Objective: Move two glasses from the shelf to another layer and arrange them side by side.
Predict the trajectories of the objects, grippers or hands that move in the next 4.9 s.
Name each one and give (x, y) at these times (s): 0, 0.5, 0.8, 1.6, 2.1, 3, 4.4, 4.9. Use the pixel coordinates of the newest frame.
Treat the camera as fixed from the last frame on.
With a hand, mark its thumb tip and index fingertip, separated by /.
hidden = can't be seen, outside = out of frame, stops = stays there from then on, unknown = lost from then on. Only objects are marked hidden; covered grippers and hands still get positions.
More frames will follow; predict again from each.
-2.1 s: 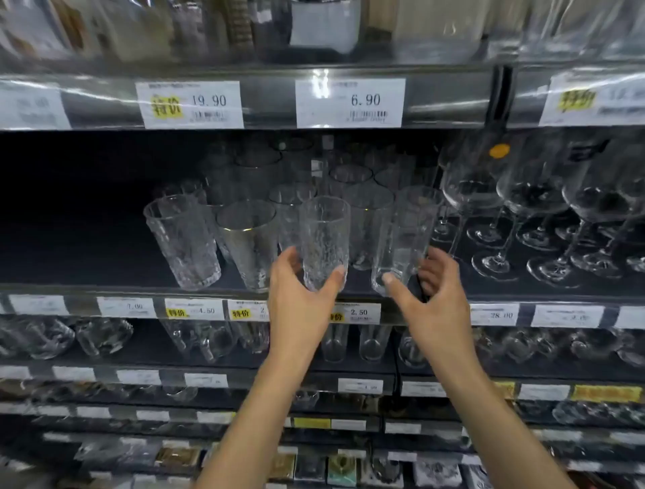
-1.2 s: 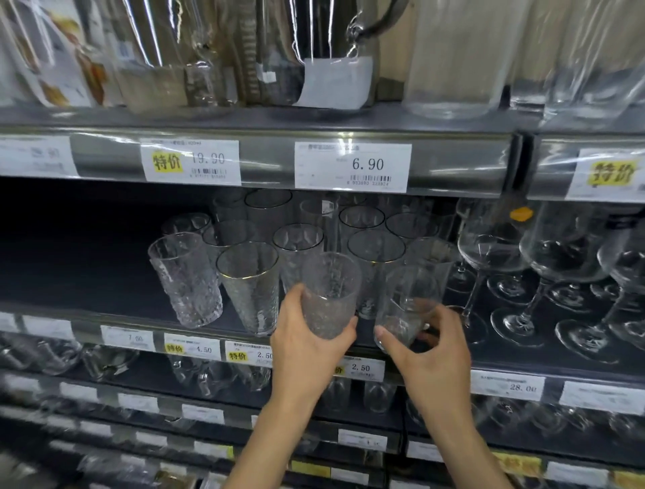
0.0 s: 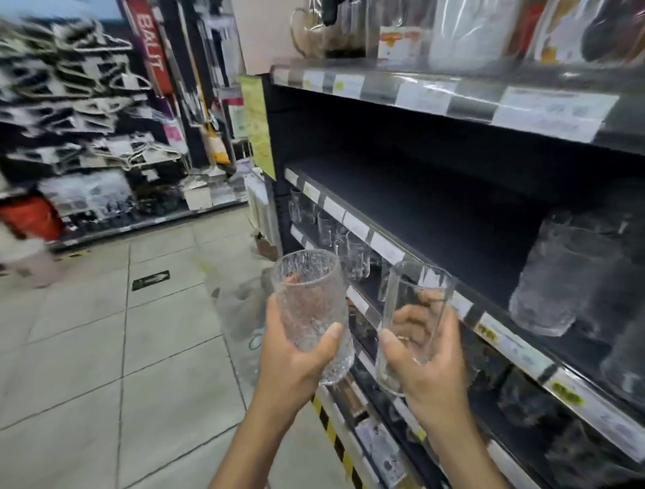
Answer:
bark-textured glass tumbler: (313, 315) (248, 207) (271, 181) (318, 146) (335, 147) (359, 138) (387, 135) (390, 135)
clear faceted glass: (413, 327) (312, 224) (316, 188) (340, 150) (351, 153) (383, 145) (408, 141) (412, 141)
left hand: (341, 326)/(311, 282) (268, 219)/(259, 198) (290, 193)/(279, 173) (328, 151)/(325, 138) (341, 154)/(340, 140) (362, 142)/(361, 138) (385, 143)/(387, 136) (390, 145)/(383, 147)
right hand: (381, 335)/(409, 293) (294, 228)/(318, 211) (306, 198)/(315, 178) (330, 149)/(349, 137) (343, 156)/(355, 146) (369, 155)/(384, 152) (396, 154)/(408, 156) (402, 154)/(412, 155)

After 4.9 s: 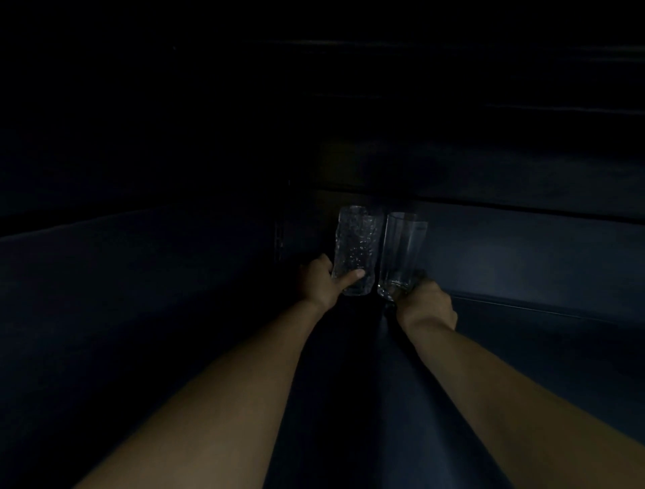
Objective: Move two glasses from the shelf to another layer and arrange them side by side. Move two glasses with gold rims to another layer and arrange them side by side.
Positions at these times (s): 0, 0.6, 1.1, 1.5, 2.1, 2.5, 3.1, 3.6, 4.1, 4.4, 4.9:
left hand: (361, 271)/(339, 276) (359, 271)/(345, 277) (360, 268)/(342, 270) (360, 263)/(332, 294) outside unknown
right hand: (396, 285)/(410, 282) (400, 289)/(411, 286) (408, 295)/(416, 285) (416, 291)/(421, 288) outside unknown

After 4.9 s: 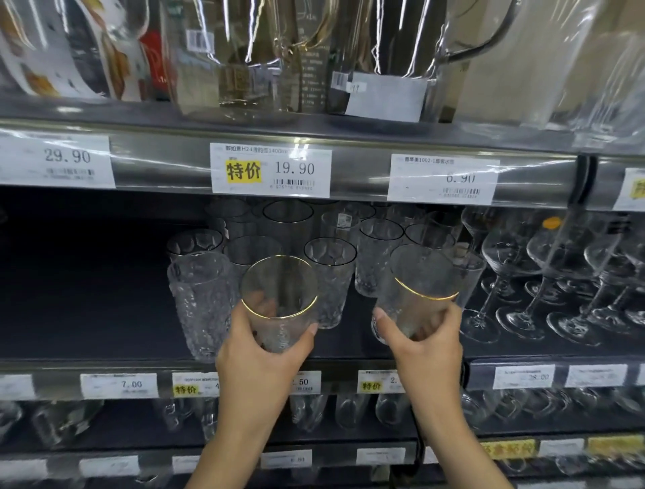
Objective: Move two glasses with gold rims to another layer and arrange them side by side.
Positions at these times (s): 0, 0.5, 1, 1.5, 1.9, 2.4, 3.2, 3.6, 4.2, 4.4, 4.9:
tapered gold-rimmed glass: (279, 303) (49, 408) outside outside outside outside outside outside outside outside outside
tapered gold-rimmed glass: (415, 295) (265, 377) outside outside outside outside (9, 209) (29, 202) stops
left hand: (320, 328)/(274, 295) (139, 430)/(51, 374) outside outside outside outside outside outside/(3, 214) outside/(5, 213) (1, 214)/(8, 211) (3, 211)/(11, 211)
right hand: (374, 312)/(417, 296) (229, 438)/(254, 358) outside outside outside outside/(5, 228) outside/(36, 217) (18, 216)/(55, 215) (26, 213)/(57, 212) stops

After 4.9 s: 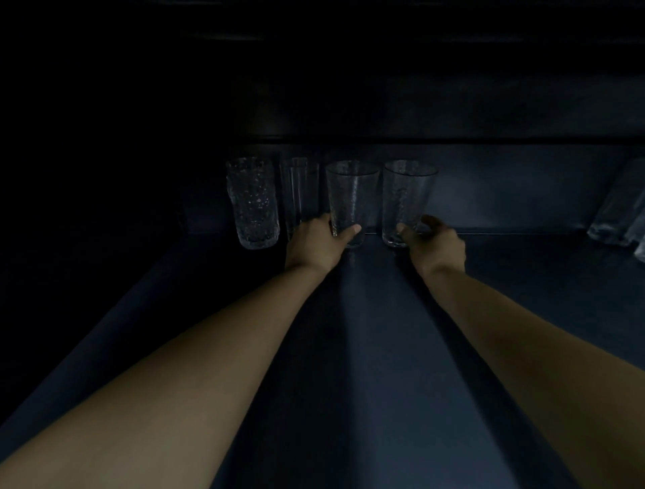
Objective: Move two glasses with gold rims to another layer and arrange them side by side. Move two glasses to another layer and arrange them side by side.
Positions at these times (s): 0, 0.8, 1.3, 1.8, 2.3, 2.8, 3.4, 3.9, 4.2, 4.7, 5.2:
left hand: (358, 222)/(339, 223) (354, 221)/(338, 223) (352, 220)/(335, 222) (354, 220)/(335, 220) (353, 221)/(336, 219) (339, 238)/(334, 246) (525, 443)/(535, 436) unknown
right hand: (402, 220)/(416, 219) (400, 221)/(412, 220) (399, 221)/(412, 220) (401, 221)/(413, 220) (400, 222)/(416, 218) (400, 251)/(406, 246) outside unknown

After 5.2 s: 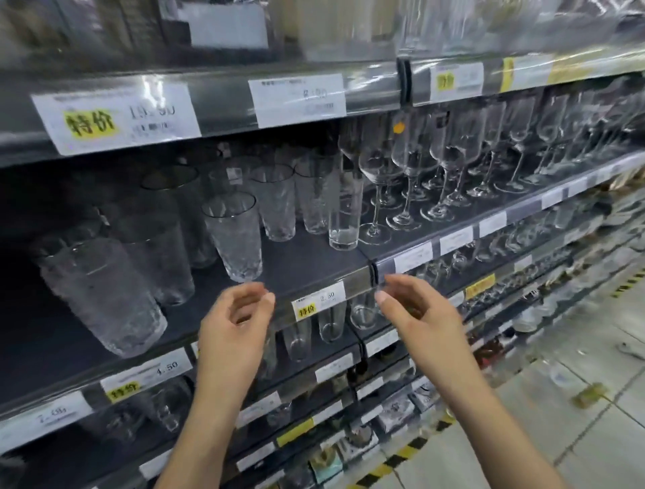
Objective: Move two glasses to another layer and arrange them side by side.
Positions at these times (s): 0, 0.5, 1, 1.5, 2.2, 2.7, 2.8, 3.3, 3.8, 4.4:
dimpled gold-rimmed glass: (235, 237) (234, 233) (231, 242) (109, 390) hidden hidden hidden outside outside outside
clear faceted glass: (345, 210) (346, 208) (346, 211) (265, 273) outside outside outside outside outside outside
left hand: (270, 293)/(268, 285) (267, 240)/(219, 228) (268, 243)/(226, 235) (171, 350)/(95, 361) unknown
right hand: (378, 294)/(380, 278) (339, 225)/(359, 202) (331, 229)/(341, 208) (261, 303)/(243, 267) unknown

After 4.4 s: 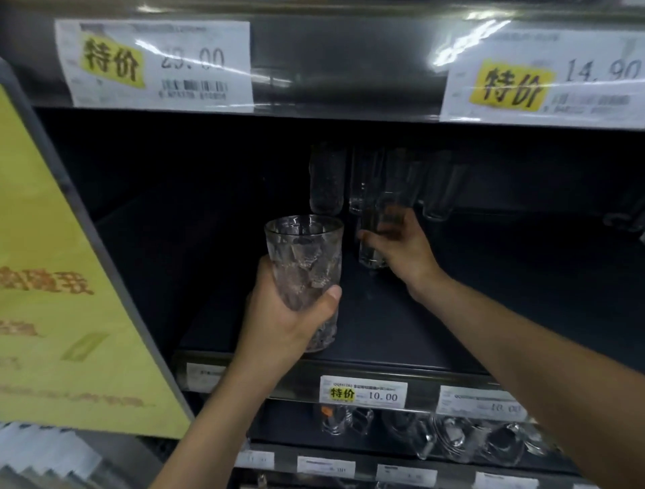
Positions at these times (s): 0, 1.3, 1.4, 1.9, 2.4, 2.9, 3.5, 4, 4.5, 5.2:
dimpled gold-rimmed glass: (305, 281) (307, 283) (307, 283) (308, 283) (307, 286) (388, 288) (530, 238) (504, 209) (500, 199) (494, 190)
clear faceted glass: (379, 230) (367, 196) stops
left hand: (336, 290)/(310, 256) (336, 298)/(312, 266) (337, 298)/(313, 266) (339, 299)/(315, 268) (341, 299)/(315, 269) (418, 310)/(392, 267) (565, 249)/(518, 222) (528, 223)/(486, 202) (515, 211)/(477, 197) (503, 198)/(474, 197)
right hand: (356, 230)/(381, 210) (344, 208)/(372, 197) (347, 208)/(376, 199) (347, 208)/(375, 201) (352, 214)/(380, 204) (492, 278)/(496, 261) (593, 314)/(572, 284) (595, 313)/(569, 280) (600, 314)/(567, 281) (616, 315)/(566, 282)

